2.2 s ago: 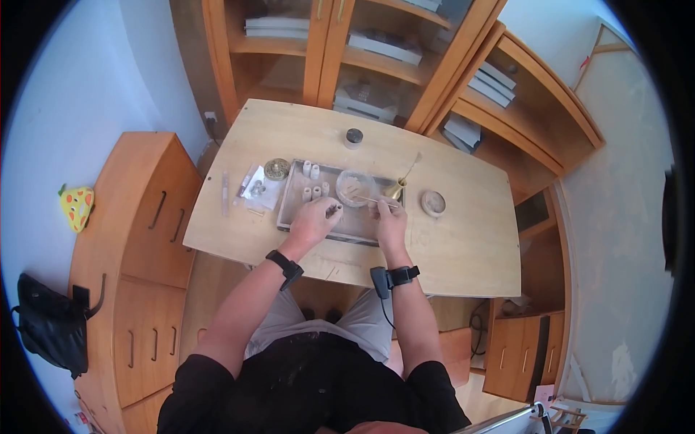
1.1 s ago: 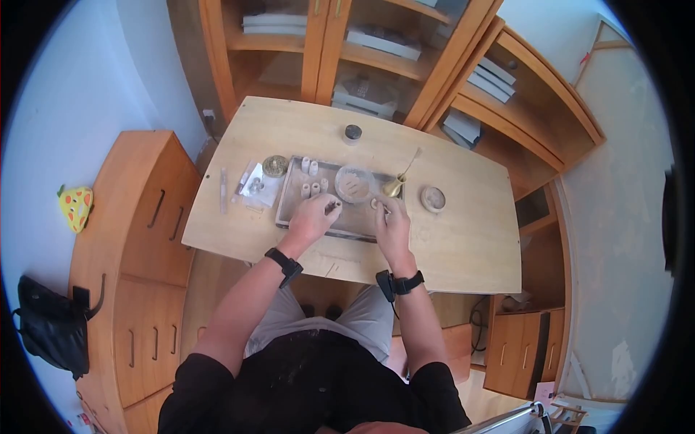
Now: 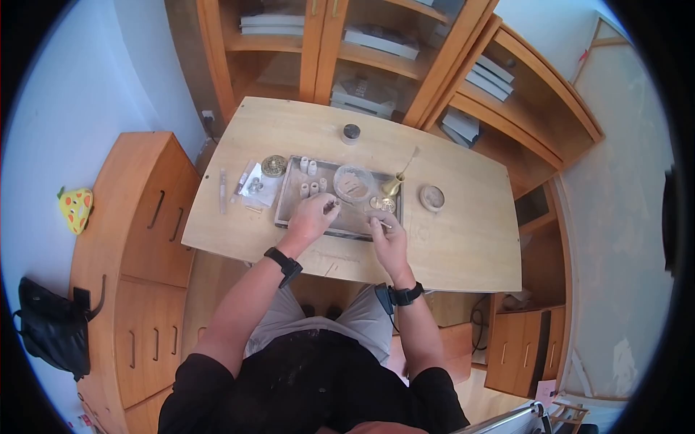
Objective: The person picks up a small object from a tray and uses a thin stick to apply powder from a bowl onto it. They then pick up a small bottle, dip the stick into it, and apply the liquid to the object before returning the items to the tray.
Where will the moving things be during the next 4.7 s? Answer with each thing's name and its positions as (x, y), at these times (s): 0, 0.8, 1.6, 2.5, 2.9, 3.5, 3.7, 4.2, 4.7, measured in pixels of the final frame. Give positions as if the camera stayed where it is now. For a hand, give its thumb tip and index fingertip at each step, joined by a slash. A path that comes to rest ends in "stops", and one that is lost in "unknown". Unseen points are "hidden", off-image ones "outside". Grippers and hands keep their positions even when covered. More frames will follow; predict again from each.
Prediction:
thin brass spoon stick: (369, 217) (390, 208) (385, 207) (383, 202) (371, 193) (373, 194) (371, 199) (374, 207) (367, 212)
small pale hollow cylinder: (335, 204) (298, 201) (295, 192) stops
small pale hollow cylinder: (304, 164) (304, 164) (300, 165) (335, 210) (335, 209) (338, 204) stops
left hand: (339, 207)/(333, 202) (309, 204)/(304, 200) (304, 167)/(297, 156) (342, 209)/(336, 205) (340, 209)/(337, 205) (341, 204)/(338, 204) stops
right hand: (374, 219)/(369, 215) (385, 207)/(378, 206) (385, 206)/(379, 205) (387, 203)/(380, 204) (375, 194)/(371, 194) (377, 196)/(374, 195) (378, 199)/(371, 199) (381, 207)/(374, 205) (371, 215)/(371, 211)

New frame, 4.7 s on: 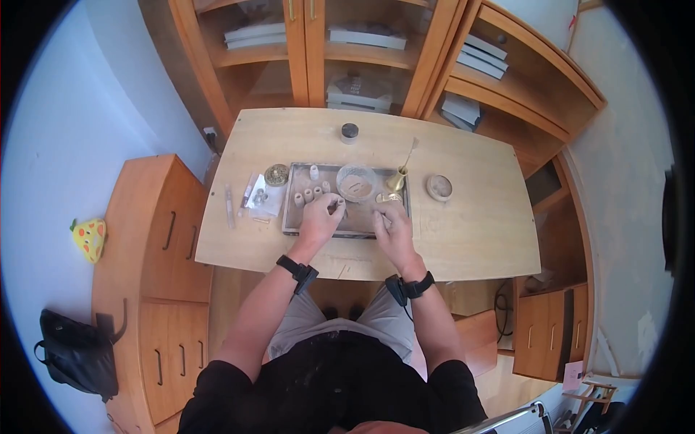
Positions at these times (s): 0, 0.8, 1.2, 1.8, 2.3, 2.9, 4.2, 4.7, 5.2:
thin brass spoon stick: (371, 210) (377, 200) (381, 208) (380, 193) (376, 197) (370, 210) (383, 204) (373, 199) (378, 203)
right hand: (376, 214)/(375, 209) (388, 200)/(382, 199) (380, 208)/(377, 204) (384, 196)/(380, 195) (379, 198)/(375, 199) (379, 215)/(375, 212) (384, 207)/(380, 202) (381, 202)/(377, 201) (388, 208)/(383, 203)

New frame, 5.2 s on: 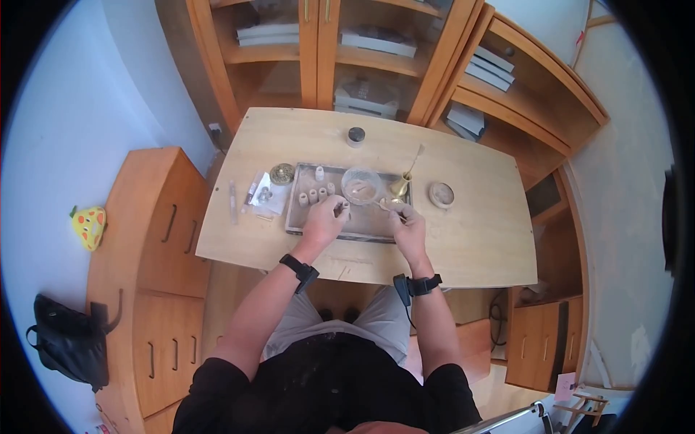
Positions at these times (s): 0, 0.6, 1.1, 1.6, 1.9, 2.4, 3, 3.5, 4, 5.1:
thin brass spoon stick: (382, 207) (380, 193) stops
small pale hollow cylinder: (344, 206) (312, 183) (306, 180) hidden hidden hidden hidden hidden hidden hidden
small pale hollow cylinder: (319, 174) (319, 174) (319, 174) (317, 170) (327, 173) (347, 213) stops
left hand: (346, 208)/(343, 205) (320, 183)/(317, 179) (311, 183)/(306, 180) (318, 173)/(315, 167) (338, 176)/(331, 172) (355, 217)/(349, 214) (358, 219)/(352, 214) (354, 219)/(347, 212) stops

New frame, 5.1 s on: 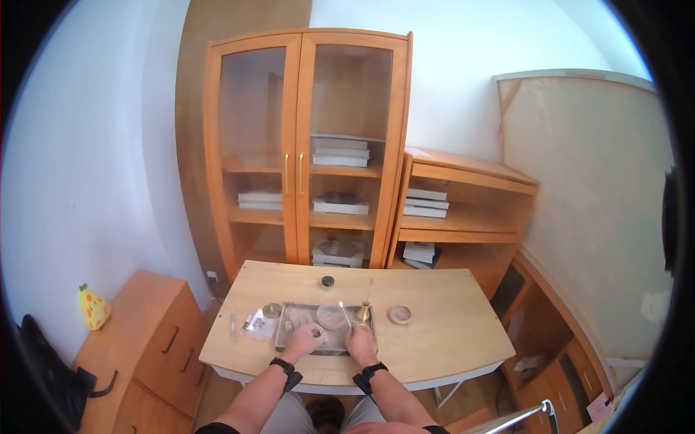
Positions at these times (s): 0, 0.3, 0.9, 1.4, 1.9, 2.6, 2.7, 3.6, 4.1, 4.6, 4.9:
thin brass spoon stick: (346, 316) (346, 316) (348, 320) (348, 316) (356, 314) (361, 319) (362, 321) (359, 318) (351, 319) (346, 324) (354, 315)
right hand: (351, 329)/(352, 329) (351, 329)/(353, 329) (353, 324)/(353, 323) (348, 314)/(349, 314) (355, 310)/(355, 314) (364, 315)/(359, 320) (365, 315)/(361, 321) (359, 314)/(355, 319) (360, 313)/(353, 319) (356, 318)/(350, 323) (355, 312)/(351, 316)

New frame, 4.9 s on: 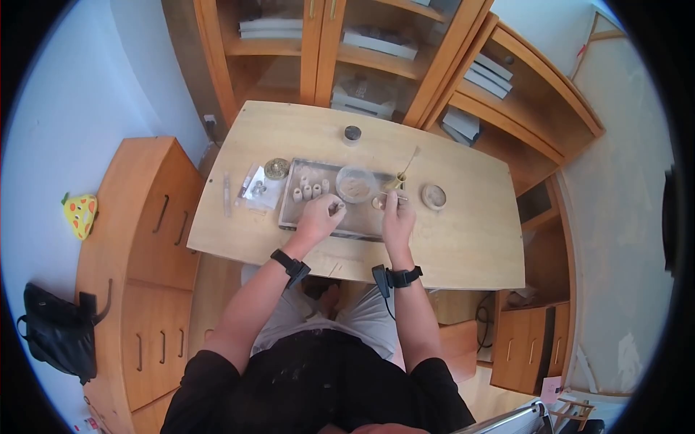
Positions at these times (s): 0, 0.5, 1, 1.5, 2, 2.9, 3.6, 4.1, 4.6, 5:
thin brass spoon stick: (388, 195) (383, 198) (375, 204) (375, 193) (373, 204) (384, 200) (377, 196) (381, 204) (388, 193) (378, 198)

